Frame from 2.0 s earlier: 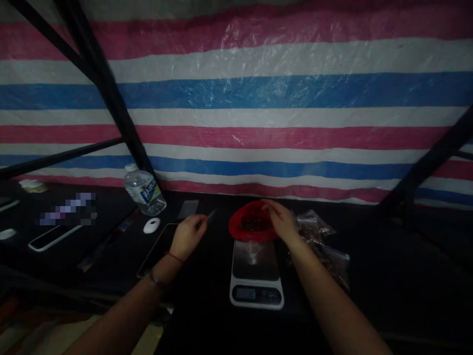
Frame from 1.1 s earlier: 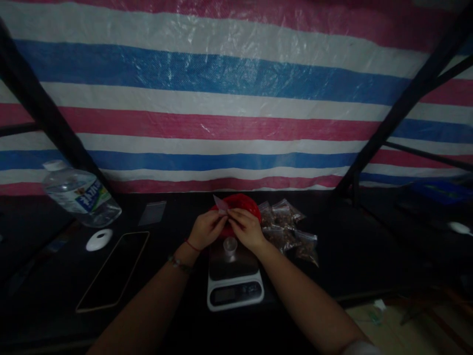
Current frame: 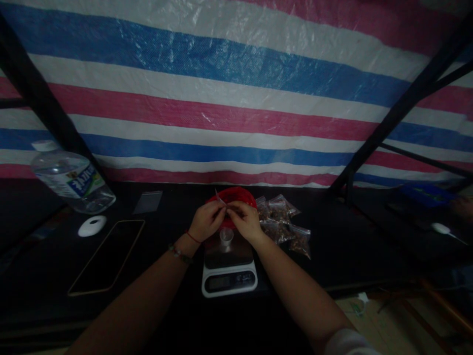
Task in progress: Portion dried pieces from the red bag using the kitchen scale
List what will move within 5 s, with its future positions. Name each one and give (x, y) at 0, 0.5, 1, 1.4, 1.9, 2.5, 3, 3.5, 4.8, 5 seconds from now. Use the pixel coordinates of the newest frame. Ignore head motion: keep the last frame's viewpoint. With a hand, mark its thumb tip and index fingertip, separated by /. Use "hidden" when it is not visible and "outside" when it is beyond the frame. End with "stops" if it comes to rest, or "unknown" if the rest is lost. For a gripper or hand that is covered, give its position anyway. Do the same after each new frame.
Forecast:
red plastic bag: (236, 198) (236, 198) (236, 198) (236, 198) (236, 198) (236, 198) (236, 198) (236, 198) (225, 209) (225, 208)
small clear plastic cup: (226, 239) (226, 239) (226, 239) (226, 239) (226, 239) (226, 239) (226, 239) (231, 219) (236, 205) (236, 205)
small clear zip bag: (221, 201) (219, 202) (222, 200) (224, 204) (220, 200) (229, 205) (202, 193) (205, 195) (206, 206) (205, 203)
left hand: (225, 210)/(228, 211) (227, 213)/(228, 216) (224, 212)/(228, 213) (224, 210)/(224, 215) (225, 210)/(225, 213) (218, 211)/(229, 196) (209, 196)/(201, 181) (214, 201)/(208, 199) (212, 209)/(212, 209) (211, 204)/(212, 201)
right hand: (229, 211)/(225, 207) (229, 211)/(224, 210) (229, 210)/(225, 210) (232, 208)/(230, 212) (232, 211)/(224, 207) (228, 213)/(227, 202) (231, 218)/(227, 202) (229, 228)/(222, 213) (233, 207)/(232, 202) (234, 207)/(233, 199)

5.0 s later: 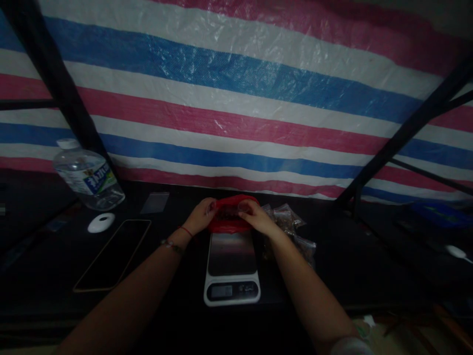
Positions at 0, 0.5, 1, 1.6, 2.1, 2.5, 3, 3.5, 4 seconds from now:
small clear plastic cup: (242, 211) hidden hidden hidden (230, 209) (239, 209) hidden hidden hidden
left hand: (217, 208)/(218, 206) (212, 205)/(212, 202) (218, 223)/(215, 213) (220, 217)/(218, 209) (216, 214)/(215, 212) (212, 213)/(212, 205) (223, 213)/(221, 212) (225, 208)/(223, 207) (226, 207)/(228, 204)
right hand: (240, 214)/(238, 205) (242, 212)/(238, 204) (234, 216)/(230, 219) (230, 220)/(223, 212) (229, 217)/(225, 209) (242, 214)/(239, 209) (236, 214)/(232, 211) (233, 212)/(226, 205) (230, 216)/(225, 209)

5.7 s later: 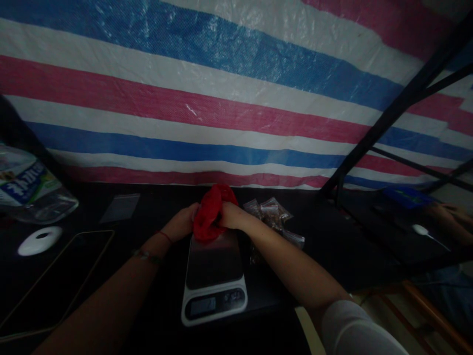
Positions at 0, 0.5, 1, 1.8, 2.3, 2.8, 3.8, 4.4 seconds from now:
small clear plastic cup: hidden hidden (219, 209) (225, 242) (221, 248) stops
small clear zip bag: hidden hidden (186, 206) (186, 208) (178, 206) (163, 196) (170, 198) (173, 201)
left hand: (206, 220)/(205, 216) (205, 212)/(206, 207) (200, 212)/(201, 207) (196, 213)/(192, 212) (194, 213)/(189, 208) (175, 199)/(165, 194) (184, 201)/(172, 191) (187, 205)/(172, 190)

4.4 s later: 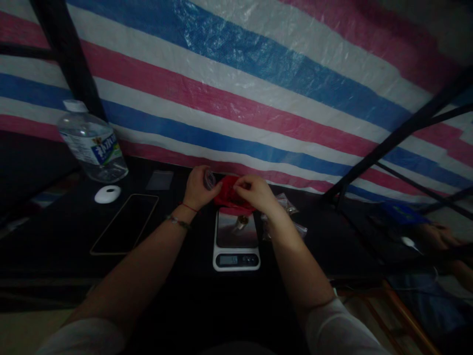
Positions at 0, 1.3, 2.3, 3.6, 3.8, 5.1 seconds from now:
small clear plastic cup: (241, 224) (241, 224) (250, 202) (246, 201) (251, 194) (243, 196)
small clear zip bag: (210, 179) (231, 191) (243, 201) (241, 199) (225, 183) (215, 188)
left hand: (220, 184)/(210, 170) (238, 203)/(232, 182) (244, 211)/(243, 200) (248, 208)/(243, 195) (231, 188)/(223, 176) (222, 199)/(221, 176)
right hand: (236, 189)/(235, 192) (250, 213)/(245, 207) (247, 208)/(250, 191) (250, 206)/(250, 191) (254, 201)/(257, 185) (250, 197)/(243, 193)

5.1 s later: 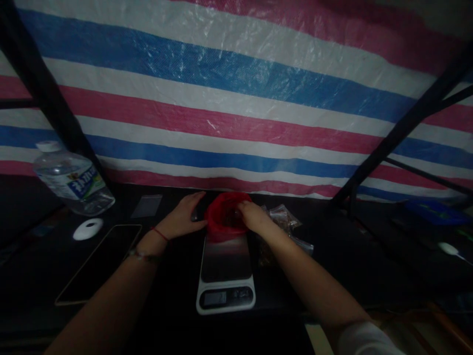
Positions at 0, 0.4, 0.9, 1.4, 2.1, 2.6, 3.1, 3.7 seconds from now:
red plastic bag: (227, 215) (228, 213) (226, 208) (223, 210) (223, 209) (220, 207) (223, 202) (223, 204)
small clear zip bag: (195, 212) (179, 216) stops
left hand: (208, 222)/(208, 195) (224, 237)/(225, 208) (210, 216)/(210, 211) (214, 219)/(215, 219) (221, 222)/(219, 218) (217, 218)/(218, 217) (218, 214)/(216, 213) (218, 217)/(217, 209)

